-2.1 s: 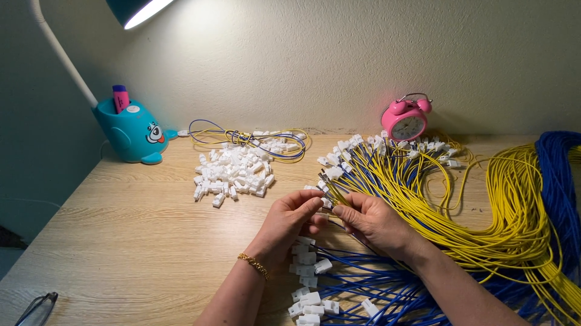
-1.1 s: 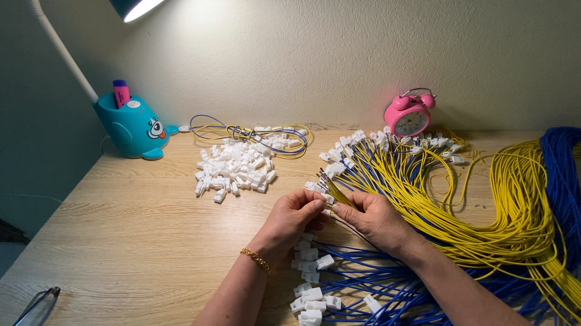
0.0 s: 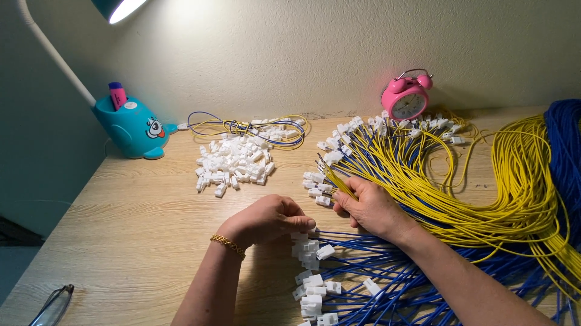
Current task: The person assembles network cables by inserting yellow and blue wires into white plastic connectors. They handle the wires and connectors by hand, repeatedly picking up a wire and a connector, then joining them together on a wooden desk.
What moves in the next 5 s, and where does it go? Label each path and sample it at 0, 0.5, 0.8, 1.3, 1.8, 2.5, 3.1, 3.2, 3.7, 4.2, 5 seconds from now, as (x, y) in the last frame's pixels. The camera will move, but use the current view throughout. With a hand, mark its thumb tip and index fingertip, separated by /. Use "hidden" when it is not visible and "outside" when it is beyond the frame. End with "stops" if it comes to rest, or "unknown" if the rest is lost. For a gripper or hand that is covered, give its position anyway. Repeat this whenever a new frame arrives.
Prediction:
left hand: (316, 228)/(308, 232) (319, 238)/(314, 234) (321, 234)/(318, 235) (322, 192)/(320, 189) (318, 193)/(323, 190) (318, 196)/(322, 188) (320, 196)/(324, 188) (322, 197)/(324, 189) (325, 200)/(328, 193) (322, 198)/(324, 192) (313, 171)/(315, 168)

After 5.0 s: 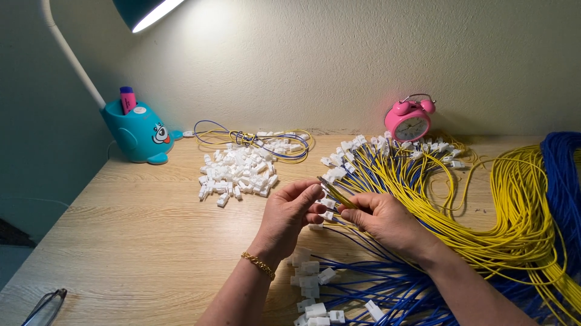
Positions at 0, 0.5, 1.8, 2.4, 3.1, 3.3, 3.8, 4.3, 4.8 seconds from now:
bunch of yellow wires: (342, 198) (361, 193) (339, 215) (351, 202) (350, 198) (352, 199) (354, 200) (350, 203) (346, 205)
white connector with blue wire: hidden hidden (305, 253) (314, 221) (317, 216) (318, 216) (320, 216) stops
left hand: (319, 186)/(320, 183) (324, 192)/(324, 198) (307, 253)/(309, 249) (313, 222)/(316, 219) (318, 218)/(321, 211) (318, 218)/(322, 212) stops
right hand: (338, 210)/(337, 216) (342, 203)/(342, 201) (328, 225)/(332, 238) (335, 206)/(335, 218) (339, 212)/(348, 222) (338, 210)/(346, 218) (342, 214)/(348, 216) (338, 216)/(344, 220) (334, 215)/(339, 219)

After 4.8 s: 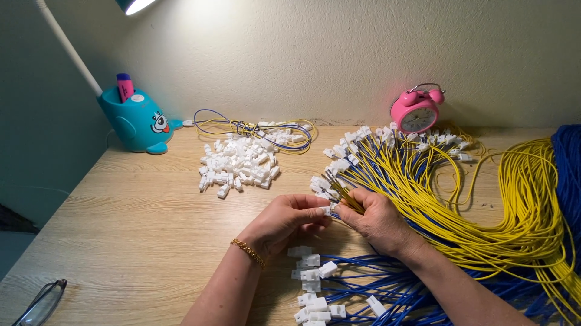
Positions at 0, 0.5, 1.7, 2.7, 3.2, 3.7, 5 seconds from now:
bunch of yellow wires: (350, 198) (354, 184) (353, 199) (353, 196) (354, 192) (354, 191) (372, 195)
white connector with blue wire: hidden hidden hidden (310, 235) (318, 234) (326, 233) (329, 206)
left hand: (324, 213)/(329, 207) (324, 207)/(323, 197) (331, 204)/(329, 206) (308, 237)/(312, 230) (339, 273)/(329, 260) (343, 247)/(338, 240) (327, 201)/(333, 204)
right hand: (337, 208)/(342, 212) (345, 191)/(347, 205) (341, 208)/(343, 214) (342, 203)/(344, 212) (342, 200)/(343, 207) (343, 199)/(347, 212) (351, 204)/(351, 202)

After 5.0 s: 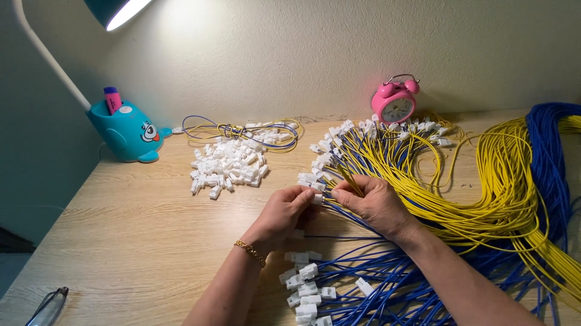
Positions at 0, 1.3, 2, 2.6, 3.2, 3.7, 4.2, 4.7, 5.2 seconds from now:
bunch of yellow wires: (352, 183) (345, 185) (340, 189) (340, 189) (336, 180) (346, 187) (340, 194) (344, 190) (344, 188)
white connector with blue wire: (316, 198) (316, 200) (318, 202) (320, 202) (314, 209) (308, 215) (308, 215) hidden hidden
white connector with blue wire: (297, 234) (297, 234) (297, 234) (297, 234) (297, 234) (297, 234) (297, 234) (309, 207) (311, 207)
left hand: (313, 193)/(320, 196) (311, 190)/(319, 199) (318, 193)/(322, 202) (318, 192)/(323, 201) (318, 184)/(315, 175) (322, 193)/(319, 195) (303, 241)/(298, 230) (313, 212)/(308, 204) (316, 213)/(309, 203)
right hand: (333, 193)/(334, 191) (337, 203)/(336, 201) (335, 204)/(334, 204) (332, 203)/(330, 205) (329, 191)/(327, 198) (332, 198)/(333, 200) (328, 209)/(331, 214) (332, 205)/(335, 209) (332, 205)/(336, 210)

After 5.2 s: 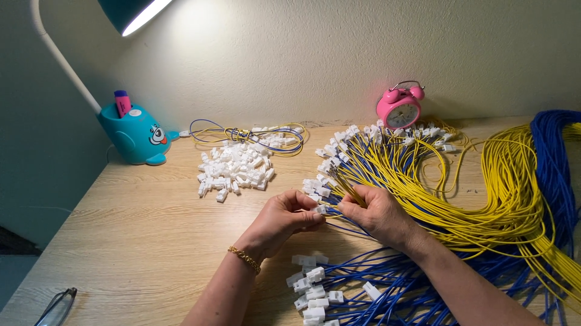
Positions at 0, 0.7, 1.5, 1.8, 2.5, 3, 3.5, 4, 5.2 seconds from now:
white connector with blue wire: hidden hidden hidden hidden hidden hidden (320, 247) (300, 202) (317, 198)
left hand: (323, 216)/(316, 206) (326, 212)/(324, 206) (316, 184)/(312, 174) (321, 190)/(320, 190) (348, 272)/(336, 263) (348, 245)/(335, 254) (320, 239)/(333, 242) (307, 206)/(309, 193) (314, 198)/(317, 186)
right hand: (340, 209)/(344, 213) (339, 213)/(341, 214) (335, 200)/(344, 221) (331, 202)/(332, 210) (342, 196)/(341, 200) (341, 197)/(344, 203) (341, 198)/(340, 202) (340, 197)/(340, 204) (343, 200)/(348, 206)

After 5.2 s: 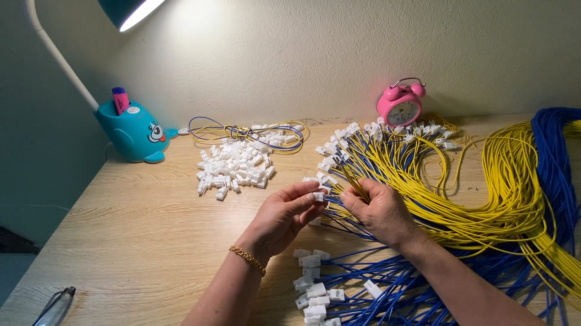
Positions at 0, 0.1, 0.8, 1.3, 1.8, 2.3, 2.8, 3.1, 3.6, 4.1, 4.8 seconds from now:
bunch of yellow wires: (357, 186) (357, 186) (350, 193) (323, 238) (332, 222) (341, 203) (337, 192) (336, 194) (352, 187) (360, 187) (361, 179)
white connector with blue wire: (318, 197) (319, 197) (330, 203) hidden hidden hidden hidden hidden hidden hidden hidden
left hand: (314, 196)/(317, 184) (316, 196)/(319, 184) (330, 203)/(331, 189) (312, 200)/(310, 187) (314, 192)/(319, 195) (323, 205)/(325, 204) (323, 198)/(327, 189) (323, 195)/(326, 194) (319, 192)/(320, 189) (323, 194)/(325, 194) (317, 193)/(321, 189)
right hand: (344, 198)/(349, 204) (343, 199)/(348, 205) (340, 203)/(341, 208) (327, 252)/(336, 252) (331, 237)/(346, 240) (331, 217)/(340, 227) (339, 193)/(346, 218) (337, 196)/(339, 216) (345, 194)/(347, 204) (341, 192)/(345, 199) (349, 202)/(354, 204)

